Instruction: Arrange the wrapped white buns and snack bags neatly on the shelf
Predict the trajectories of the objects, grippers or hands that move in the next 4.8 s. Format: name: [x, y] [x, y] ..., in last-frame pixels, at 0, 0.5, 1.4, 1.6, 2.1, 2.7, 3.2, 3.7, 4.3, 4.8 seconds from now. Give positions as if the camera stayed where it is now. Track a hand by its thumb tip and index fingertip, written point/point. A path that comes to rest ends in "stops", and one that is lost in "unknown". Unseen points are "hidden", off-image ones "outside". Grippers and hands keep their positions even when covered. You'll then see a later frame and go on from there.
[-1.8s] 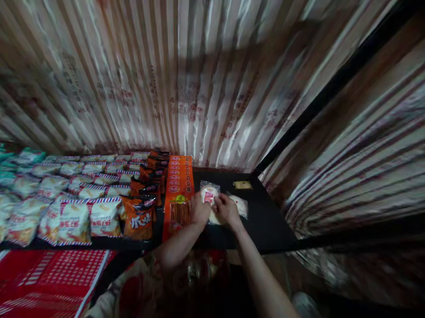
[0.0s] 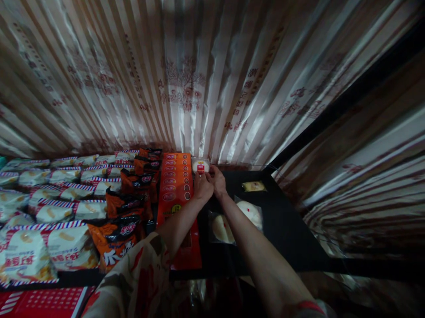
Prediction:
left hand: [208, 179]/[208, 176] [206, 179]/[207, 176] [209, 180]/[209, 175] [213, 185]/[216, 183] [215, 208]/[217, 205] [216, 246]/[219, 239] [217, 292]/[223, 289] outside/[208, 311] outside/[190, 307] [183, 224]/[179, 207]
right hand: [207, 173]/[209, 165] [207, 176]/[206, 167] [210, 180]/[207, 169] [214, 184]/[209, 175] [212, 206]/[207, 196] [214, 244]/[210, 229] [213, 287]/[210, 271] [200, 314]/[194, 301] [203, 308]/[196, 291] [199, 188]/[196, 186]

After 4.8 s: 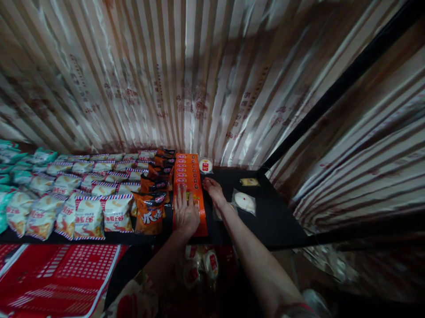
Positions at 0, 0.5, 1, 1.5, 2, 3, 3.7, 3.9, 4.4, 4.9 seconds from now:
right hand: [206, 180]/[204, 179] [202, 171]/[200, 173] [200, 172]/[199, 176] [198, 172]/[197, 174] [196, 172]/[197, 175] [194, 173]/[196, 178] [195, 173]/[200, 175] [195, 173]/[199, 175] [192, 174]/[188, 166] [187, 172]/[188, 167]

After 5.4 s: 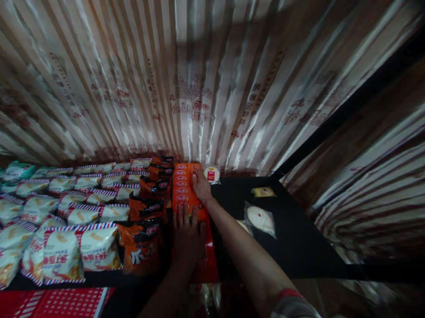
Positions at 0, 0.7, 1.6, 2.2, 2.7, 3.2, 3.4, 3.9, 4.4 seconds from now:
left hand: [202, 222]/[195, 206] [201, 222]/[195, 206] [202, 222]/[195, 207] [193, 222]/[190, 206] [194, 220]/[189, 206] [195, 221]/[191, 208] [196, 226]/[193, 213] [198, 258]/[201, 241] outside
right hand: [195, 174]/[195, 168] [201, 171]/[201, 167] [198, 191]/[194, 186] [201, 233]/[193, 218] [202, 231]/[194, 218] [203, 232]/[195, 218] [204, 235]/[196, 221] [208, 272]/[197, 251] outside

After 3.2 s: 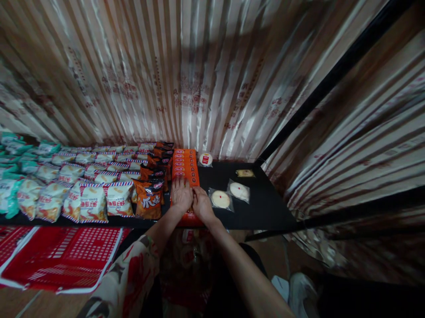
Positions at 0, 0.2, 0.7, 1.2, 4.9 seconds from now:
left hand: [190, 188]/[188, 180] [190, 191]/[189, 183] [190, 209]/[194, 201] [194, 255]/[198, 250] unknown
right hand: [196, 195]/[190, 187] [196, 197]/[191, 189] [197, 218]/[190, 206] [194, 266]/[185, 257] [203, 262]/[215, 248]

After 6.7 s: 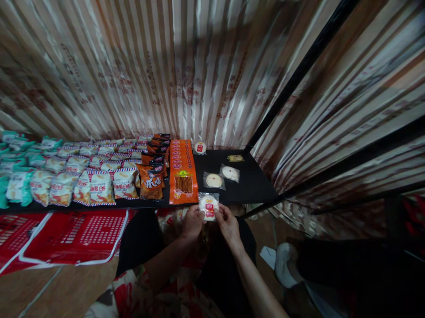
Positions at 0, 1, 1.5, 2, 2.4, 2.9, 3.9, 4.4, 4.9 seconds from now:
wrapped white bun with red label: [209, 207] [214, 178] [211, 165] [206, 159] [205, 156] [203, 151] [202, 149] stops
left hand: [207, 212]/[204, 210] [209, 187]/[209, 183] [210, 173]/[206, 166] [211, 165]/[210, 162] [207, 166]/[209, 160] [206, 164]/[209, 158] [206, 163]/[208, 157] stops
right hand: [215, 210]/[215, 205] [219, 180]/[219, 179] [216, 167]/[216, 166] [211, 162]/[210, 161] [210, 159]/[209, 158] [208, 156]/[208, 155] [205, 150]/[206, 148] stops

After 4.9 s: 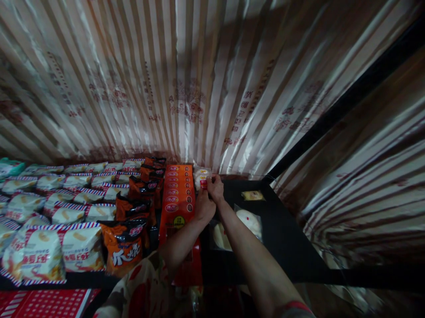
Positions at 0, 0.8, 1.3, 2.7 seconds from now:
left hand: [209, 201]/[211, 190] [210, 203]/[209, 189] [210, 200]/[209, 192] [217, 223]/[217, 216]
right hand: [209, 178]/[210, 177] [209, 179]/[208, 178] [209, 179]/[210, 179] [217, 204]/[212, 199]

